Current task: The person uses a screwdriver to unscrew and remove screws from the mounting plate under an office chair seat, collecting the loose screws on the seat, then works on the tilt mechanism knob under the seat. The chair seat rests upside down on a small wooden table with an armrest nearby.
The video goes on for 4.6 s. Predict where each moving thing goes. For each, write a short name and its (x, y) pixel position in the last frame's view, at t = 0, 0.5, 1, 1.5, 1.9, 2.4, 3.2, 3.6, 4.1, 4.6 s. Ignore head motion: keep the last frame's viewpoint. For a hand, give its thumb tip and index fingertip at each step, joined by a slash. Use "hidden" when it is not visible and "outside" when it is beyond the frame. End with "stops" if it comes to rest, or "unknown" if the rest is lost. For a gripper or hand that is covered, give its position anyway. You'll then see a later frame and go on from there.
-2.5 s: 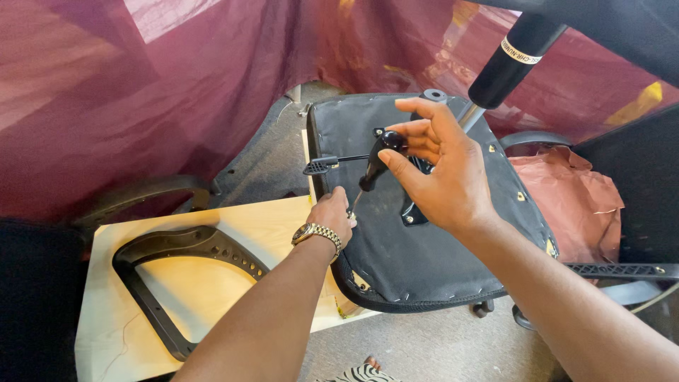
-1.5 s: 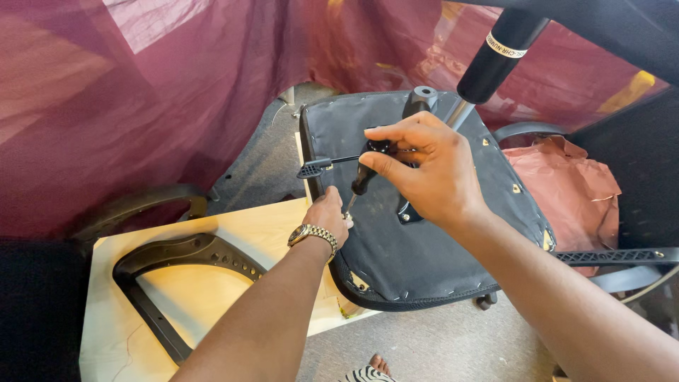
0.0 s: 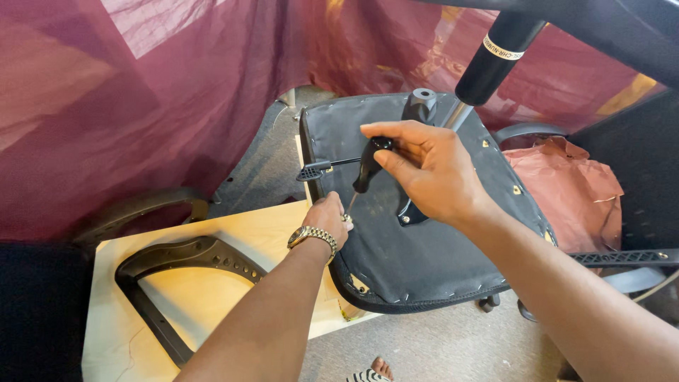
right hand: (380, 159)/(367, 133) (379, 165)/(372, 136) (370, 167)/(369, 143) (364, 168)/(359, 137) (373, 162)/(355, 133) (381, 154)/(370, 121) (371, 159)/(362, 128) (383, 155)/(364, 116) (376, 154)/(364, 134) (369, 163)/(366, 140)

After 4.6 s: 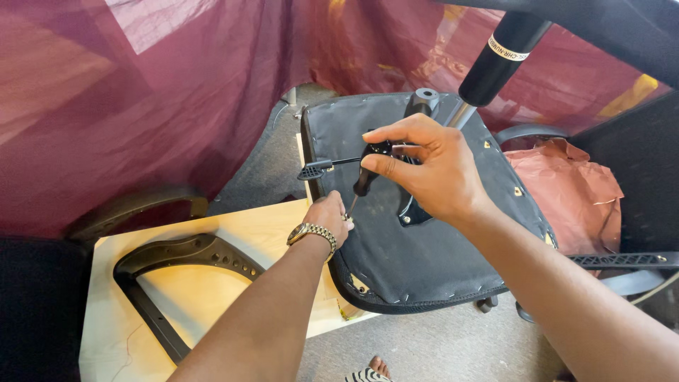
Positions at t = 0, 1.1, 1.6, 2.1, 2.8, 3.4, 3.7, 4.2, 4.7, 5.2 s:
right hand: (372, 163)/(370, 140) (375, 157)/(382, 131) (384, 155)/(386, 128) (376, 149)/(375, 123) (384, 157)/(376, 129) (372, 160)/(357, 129) (371, 159)/(369, 132) (376, 158)/(372, 130) (390, 147)/(380, 124) (381, 154)/(376, 128)

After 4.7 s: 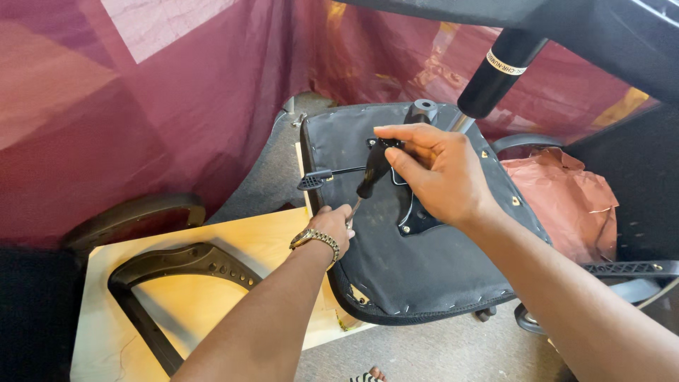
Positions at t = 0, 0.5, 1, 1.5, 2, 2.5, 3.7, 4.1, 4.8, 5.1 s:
right hand: (389, 156)/(379, 133) (380, 163)/(374, 137) (365, 168)/(363, 144) (362, 169)/(363, 139) (379, 162)/(370, 134) (376, 170)/(363, 138) (388, 165)/(379, 127) (369, 170)/(367, 143) (376, 164)/(382, 141) (377, 168)/(371, 138)

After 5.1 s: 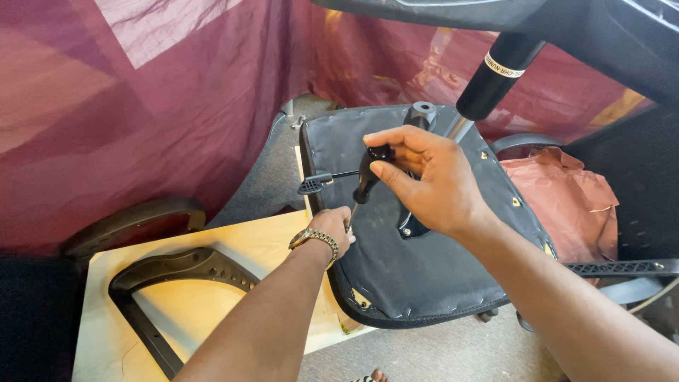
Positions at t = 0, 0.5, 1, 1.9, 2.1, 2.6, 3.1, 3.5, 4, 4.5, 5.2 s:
black-handled screwdriver: (366, 184) (364, 179) (362, 182) (360, 191) (358, 198) (367, 185) (369, 181) (381, 178) (410, 211) (392, 226) (391, 228)
right hand: (375, 169)/(368, 140) (376, 163)/(363, 135) (369, 168)/(358, 142) (368, 175)/(349, 147) (359, 190)/(350, 163) (373, 169)/(368, 142) (379, 164)/(368, 137) (388, 168)/(402, 129) (416, 223)/(440, 216) (392, 245)/(400, 222) (392, 246)/(400, 226)

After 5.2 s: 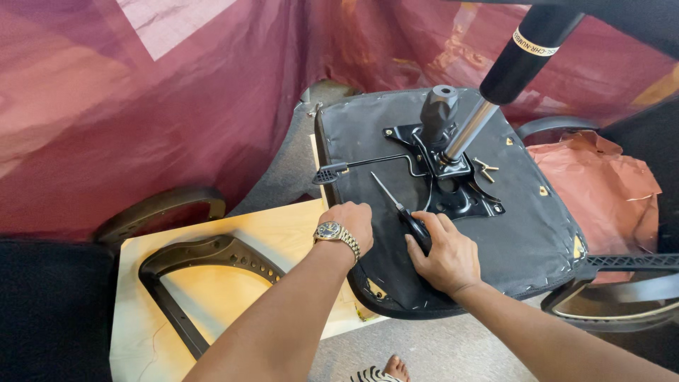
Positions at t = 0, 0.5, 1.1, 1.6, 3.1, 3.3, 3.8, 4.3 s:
black-handled screwdriver: (407, 218) (406, 217) (405, 219) (404, 213) (407, 212) (407, 212) (409, 213) (425, 213)
black office chair seat with gas lift: (441, 202) (441, 202) (441, 202) (441, 202) (449, 210) (451, 211) (459, 210) (483, 204)
brass-coloured screw: hidden hidden hidden (383, 224) (506, 197) (500, 185) stops
left hand: (361, 224)/(360, 223) (360, 230)/(363, 217) (368, 219)/(360, 224) (371, 217)/(372, 216) (395, 262)/(400, 222) (394, 265)/(397, 221) (394, 260)/(390, 218) (401, 255)/(389, 217)
right hand: (408, 237)/(416, 216) (407, 236)/(414, 214) (406, 237)/(414, 216) (402, 234)/(409, 204) (498, 196)/(497, 195) (489, 200)/(492, 190) (425, 244)/(432, 229) (432, 249)/(434, 239)

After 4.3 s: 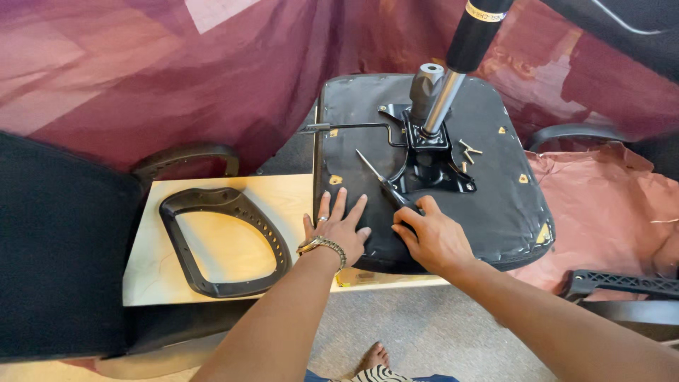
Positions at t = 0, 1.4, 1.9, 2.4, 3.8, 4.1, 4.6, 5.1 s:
black-handled screwdriver: (392, 192) (445, 184) (540, 160) (526, 168) (519, 172) stops
black office chair seat with gas lift: (426, 174) (389, 164) (382, 163) (371, 163) stops
left hand: (367, 232)/(363, 197) (376, 214)/(351, 164) (468, 224)/(459, 188) (472, 231)/(463, 192) (460, 259)/(449, 182) (455, 258)/(448, 179) (457, 256)/(441, 176) (457, 255)/(440, 175)
right hand: (394, 228)/(398, 218) (496, 168)/(481, 178) (593, 117)/(565, 126) (545, 134)/(534, 136) (513, 153)/(527, 151) stops

